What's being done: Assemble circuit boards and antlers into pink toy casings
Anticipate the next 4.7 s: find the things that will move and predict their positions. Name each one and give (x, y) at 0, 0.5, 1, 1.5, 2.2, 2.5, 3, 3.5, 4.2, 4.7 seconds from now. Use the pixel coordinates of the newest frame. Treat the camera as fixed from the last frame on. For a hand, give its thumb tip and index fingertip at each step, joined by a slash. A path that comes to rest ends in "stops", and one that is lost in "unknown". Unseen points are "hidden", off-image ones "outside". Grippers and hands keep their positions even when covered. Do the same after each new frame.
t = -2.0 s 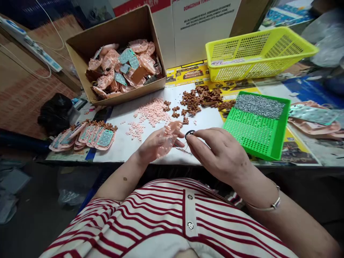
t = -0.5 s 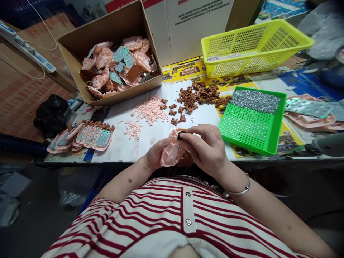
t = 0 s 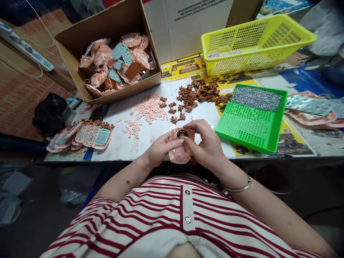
pink toy casing: (180, 149) (164, 139) (172, 155) (173, 158) (177, 158) (178, 159) (177, 156) (177, 157) (178, 150) (178, 148)
green and brown circuit board: (184, 154) (183, 150) (187, 133) (183, 129) (193, 135) (196, 144) (197, 141) (193, 139) (180, 146) (178, 147)
small round black speaker: (182, 134) (163, 125) (176, 143) (176, 144) (179, 143) (180, 143) (179, 142) (178, 143) hidden hidden
left hand: (184, 138)/(185, 137) (168, 124)/(168, 123) (173, 131)/(181, 142) (183, 145)/(183, 145) (185, 147)/(183, 145) (186, 147)/(186, 144) (182, 146)/(182, 140) (182, 147)/(183, 144) (180, 144)/(183, 138) (180, 142)/(181, 136)
right hand: (184, 136)/(182, 131) (187, 154)/(182, 131) (186, 137)/(185, 136) (183, 130)/(188, 139) (197, 132)/(193, 129) (199, 147)/(192, 145) (195, 150)/(196, 135) (187, 140)/(189, 131) (184, 154)/(175, 151) (183, 156)/(172, 154)

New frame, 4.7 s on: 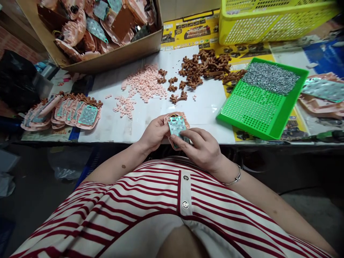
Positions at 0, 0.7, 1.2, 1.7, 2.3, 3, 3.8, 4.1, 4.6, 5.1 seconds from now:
pink toy casing: (177, 131) (176, 131) (175, 132) (173, 134) (174, 132) (177, 130) (198, 132) (223, 137) (222, 134) (222, 135)
green and brown circuit board: (177, 130) (176, 130) (176, 132) (175, 133) (176, 133) (178, 130) (198, 132) (223, 137) stops
electric screwdriver: (338, 134) (338, 134) (338, 134) (338, 134) (338, 134) (338, 134) (338, 134) outside outside outside
left hand: (180, 125)/(181, 117) (179, 124)/(180, 116) (175, 126)/(180, 118) (179, 127)/(181, 121) (182, 130)/(185, 118) (187, 131)/(186, 119) (210, 134)/(212, 124) (240, 140)/(238, 132) (239, 136)/(236, 130) (235, 136)/(237, 129)
right hand: (182, 140)/(170, 137) (179, 140)/(170, 137) (175, 143)/(169, 137) (167, 156)/(170, 135) (172, 140)/(179, 120) (180, 134)/(179, 118) unknown

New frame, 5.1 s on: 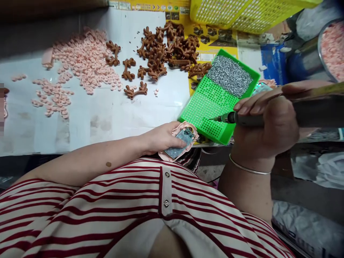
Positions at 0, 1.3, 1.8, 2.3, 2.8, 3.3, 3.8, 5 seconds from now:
pink toy casing: (179, 142) (178, 143) (177, 143) (177, 143) (177, 144) (177, 143) (178, 143) (166, 133)
green and brown circuit board: (179, 143) (179, 144) (178, 145) (178, 145) (178, 145) (178, 144) (179, 144) (166, 133)
electric screwdriver: (296, 115) (289, 141) (292, 141) (292, 141) (295, 141) (300, 125) (296, 122) (274, 164)
left hand: (190, 146)/(193, 135) (187, 146)/(193, 136) (187, 147)/(193, 137) (186, 148)/(192, 138) (187, 148)/(192, 138) (187, 148)/(192, 138) (188, 147)/(192, 137) (174, 136)/(176, 122)
right hand: (274, 102)/(270, 102) (294, 146)/(268, 146) (265, 141)/(244, 145) (256, 138)/(233, 145) (276, 145)/(257, 142) (272, 111)/(275, 108) (249, 109)/(251, 108) (221, 204)/(219, 181)

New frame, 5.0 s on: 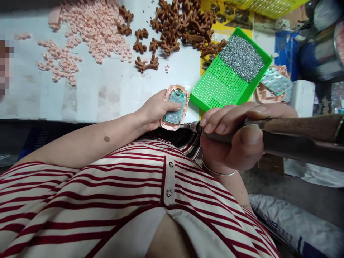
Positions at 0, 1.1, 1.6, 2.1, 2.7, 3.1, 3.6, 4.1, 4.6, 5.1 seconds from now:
pink toy casing: (175, 108) (175, 107) (171, 109) (148, 111) (106, 95) (111, 99) (118, 107) (116, 108) (123, 112) (124, 111)
green and brown circuit board: (175, 108) (175, 107) (171, 110) (147, 113) (106, 97) (111, 101) (118, 108) (117, 107) (124, 112) (124, 111)
electric screwdriver: (279, 138) (276, 122) (310, 128) (327, 120) stops
brown toy antlers: (147, 64) (147, 64) (147, 64) (147, 64) (146, 67) (137, 64) (121, 77) (126, 79) (125, 83) (129, 83)
left hand: (184, 109)/(186, 96) (186, 109)/(186, 96) (182, 112)/(188, 98) (159, 104)/(165, 98) (106, 84)/(119, 81) (114, 90)/(127, 86) (127, 100)/(133, 95) (124, 99)/(132, 96) (133, 109)/(136, 106) (134, 109)/(137, 107)
right hand: (248, 131)/(242, 120) (215, 121)/(222, 116) (309, 147)/(322, 83) (216, 123)/(231, 108) (147, 66)/(153, 65) (140, 61)/(149, 61) (123, 77)/(136, 76) (131, 82)/(139, 84) (119, 79)/(130, 81) (123, 82)/(129, 79)

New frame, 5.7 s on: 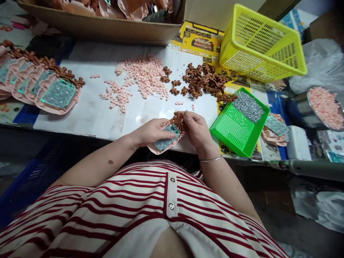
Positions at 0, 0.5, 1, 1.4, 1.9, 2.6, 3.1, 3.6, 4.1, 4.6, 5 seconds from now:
pink toy casing: (166, 137) (165, 136) (148, 127) (68, 100) (62, 90) (66, 90) stops
green and brown circuit board: (166, 138) (165, 136) (149, 126) (72, 94) (62, 83) (67, 88) stops
brown toy antlers: (178, 118) (177, 119) (160, 108) (78, 81) (70, 75) (73, 72) stops
pink toy casing: hidden hidden outside outside outside outside outside (184, 86) (179, 103) (178, 114) (161, 108)
green and brown circuit board: hidden hidden hidden hidden hidden hidden outside (185, 124) (181, 118) (189, 127) (179, 119)
left hand: (178, 136)/(177, 133) (178, 134)/(175, 129) (160, 121)/(154, 112) (80, 93)/(71, 88) (75, 76)/(53, 60) outside unknown
right hand: (183, 112)/(175, 116) (177, 120)/(178, 120) (185, 118)/(182, 116) (177, 123)/(176, 122) (177, 123)/(174, 125) (179, 122)/(174, 125) (178, 119)/(173, 122) (204, 94)/(193, 90) (202, 100)/(201, 95) (201, 100)/(197, 93) (186, 119)/(188, 106)

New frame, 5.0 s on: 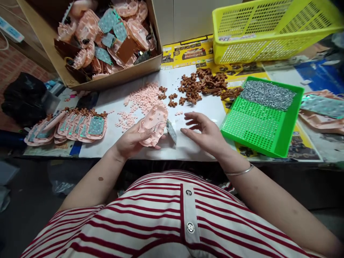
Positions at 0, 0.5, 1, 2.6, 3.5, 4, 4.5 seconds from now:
pink toy casing: (153, 126) (161, 117) (160, 123) hidden (170, 152) (177, 161) (173, 156)
green and brown circuit board: (171, 132) (170, 134) (180, 137) hidden (189, 167) (196, 184) (194, 158)
small round black speaker: hidden hidden hidden (177, 125) (183, 139) (188, 145) (173, 142)
left hand: (156, 133)/(161, 112) (169, 148)/(170, 99) (176, 145)/(162, 96) unknown
right hand: (180, 130)/(183, 117) (166, 105)/(164, 97) (165, 110)/(161, 109) (174, 131)/(170, 122) (186, 151)/(181, 138) (187, 149)/(190, 137) (181, 168)/(181, 130)

